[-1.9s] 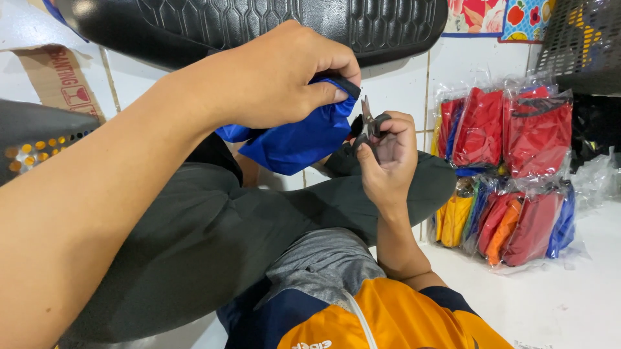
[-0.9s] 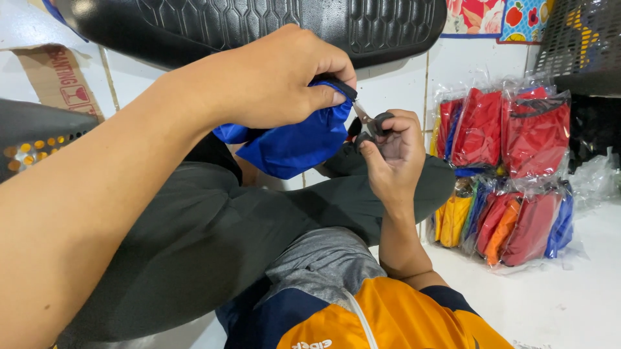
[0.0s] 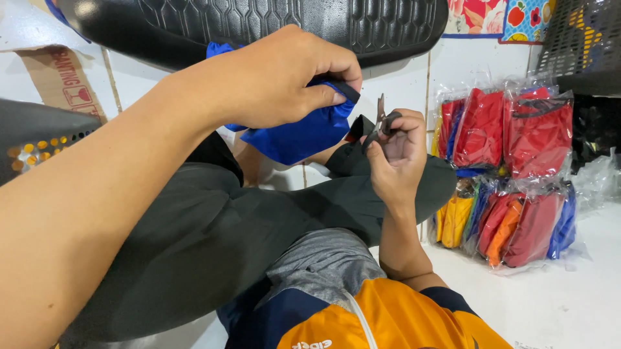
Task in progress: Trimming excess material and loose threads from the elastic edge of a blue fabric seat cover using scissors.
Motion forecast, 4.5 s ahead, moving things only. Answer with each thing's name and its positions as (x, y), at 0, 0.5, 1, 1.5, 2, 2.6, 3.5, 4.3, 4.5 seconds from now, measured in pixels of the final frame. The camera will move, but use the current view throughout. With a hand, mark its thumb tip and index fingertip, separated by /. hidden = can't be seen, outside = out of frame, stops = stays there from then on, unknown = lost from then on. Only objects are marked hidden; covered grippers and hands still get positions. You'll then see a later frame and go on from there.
blue fabric seat cover: (294, 131) (285, 139) (283, 138) (282, 138) (286, 135) (289, 137) (291, 137) (304, 121) (311, 117)
left hand: (335, 94)/(348, 83) (332, 101)/(347, 87) (324, 105)/(335, 93) (325, 105)/(335, 91) (326, 97)/(340, 86) (337, 95)/(347, 87) (327, 95)/(341, 88) (332, 77)/(354, 73) (333, 67)/(361, 65)
right hand: (369, 141)/(392, 123) (367, 148)/(389, 128) (365, 145)/(386, 129) (368, 148)/(390, 129) (363, 149)/(383, 128) (358, 146)/(381, 126) (362, 139)/(382, 126) (378, 130)/(384, 127) (372, 130)/(379, 127)

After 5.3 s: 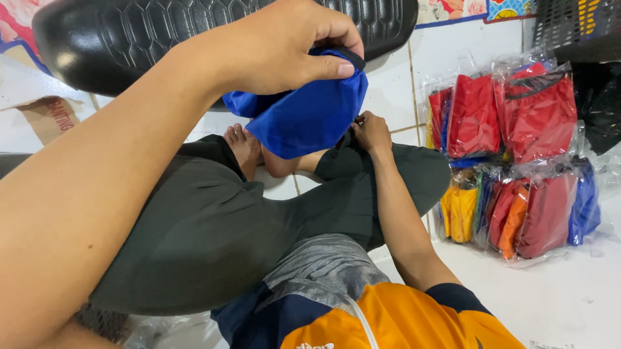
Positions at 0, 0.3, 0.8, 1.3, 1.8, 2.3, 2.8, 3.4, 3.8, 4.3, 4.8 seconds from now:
blue fabric seat cover: (306, 109) (297, 111) (296, 115) (293, 114) (288, 123) (287, 124) (285, 124) (284, 124) (278, 124) (294, 127) (290, 125)
black-handled scissors: (357, 121) (355, 120) (366, 117) (382, 113) (374, 133) (368, 128) (366, 128) (365, 128) (364, 125) (376, 123) (376, 123)
left hand: (349, 70)/(355, 46) (348, 60)/(357, 50) (351, 64)/(351, 61) (352, 69)/(346, 65) (349, 83)/(347, 70) (347, 91)/(346, 75) (343, 91)/(344, 76) (339, 95)/(341, 80) (334, 93)/(334, 79) (335, 69)/(338, 65) (344, 79)/(341, 66)
right hand: (354, 126)/(360, 124) (354, 126)/(360, 123) (351, 126)/(359, 125) (380, 127)/(379, 119) (354, 153)/(384, 132) (358, 152)/(379, 128) (357, 152)/(376, 130) (358, 147)/(376, 132) (356, 144)/(376, 129) (363, 145)/(384, 126) (366, 144)/(388, 122)

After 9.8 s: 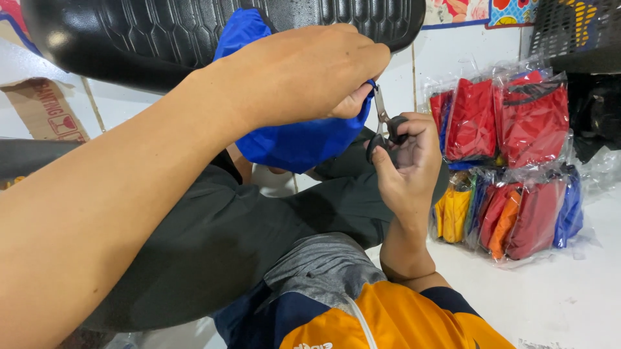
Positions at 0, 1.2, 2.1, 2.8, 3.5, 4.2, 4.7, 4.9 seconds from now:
blue fabric seat cover: (297, 131) (296, 130) (294, 130) (307, 119) (321, 122) (327, 144) (325, 142) (322, 144)
black-handled scissors: (383, 123) (384, 120) (385, 120) (369, 115) hidden hidden (371, 112) (371, 112)
left hand: (358, 90)/(360, 73) (354, 87)/(357, 72) (350, 88)/(354, 72) (349, 79)/(362, 67) (357, 84)/(402, 69) (380, 121)/(399, 86) (391, 302)/(390, 307) (421, 282)/(425, 313)
right hand: (376, 150)/(398, 132) (376, 142)/(403, 129) (376, 137)/(404, 130) (363, 121)/(369, 117) (388, 104)/(392, 97) (389, 120)/(397, 113) (356, 142)/(365, 137) (359, 142)/(368, 137)

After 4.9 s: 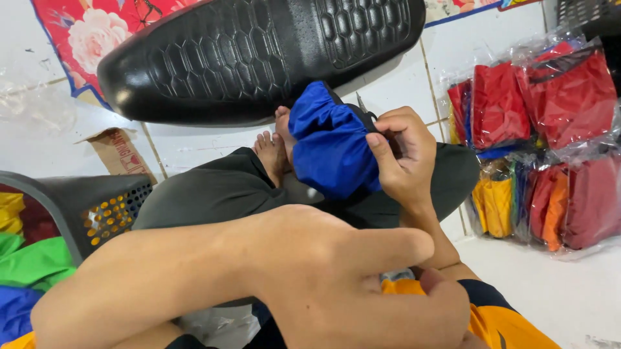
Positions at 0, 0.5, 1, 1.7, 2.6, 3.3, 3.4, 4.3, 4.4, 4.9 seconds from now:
blue fabric seat cover: (333, 142) (326, 120) (336, 125) (337, 126) (351, 137) (348, 146) stops
left hand: (416, 261)/(420, 291) (409, 269)/(402, 297) (407, 277)/(395, 307) (384, 314)/(394, 314) (346, 70)/(346, 70) (365, 99)/(349, 98) (364, 106)/(362, 101) (348, 127)/(346, 119) (348, 126)/(344, 119) (343, 118)/(363, 110)
right hand: (369, 136)/(376, 131) (373, 131)/(383, 126) (377, 131)/(386, 126) (381, 130)/(389, 125) (391, 128)/(396, 121) (395, 126)/(388, 122) (396, 125)/(391, 121) (398, 121)/(397, 113) (396, 122)/(395, 114) (403, 119)/(401, 110)

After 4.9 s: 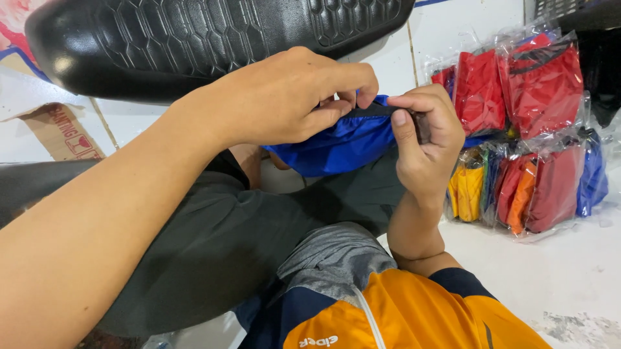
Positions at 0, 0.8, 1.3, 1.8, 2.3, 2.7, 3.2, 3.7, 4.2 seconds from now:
blue fabric seat cover: (335, 141) (329, 134) (362, 116) (325, 128) (352, 126) (360, 117) (343, 121) (335, 133) (363, 130)
left hand: (333, 111)/(355, 103) (355, 78)/(336, 81) (320, 92)/(320, 76) (345, 100)/(353, 85) (342, 93)/(338, 77) (319, 94)/(330, 65) (329, 101)/(344, 74) (332, 125)/(351, 89) (339, 127)/(332, 103)
right hand: (394, 111)/(392, 102) (390, 114)/(389, 105) (466, 84)/(463, 75) (364, 114)/(364, 85) (413, 106)/(404, 103) (446, 100)/(440, 94) (422, 93)/(409, 78) (375, 102)/(378, 93) (470, 87)/(462, 76)

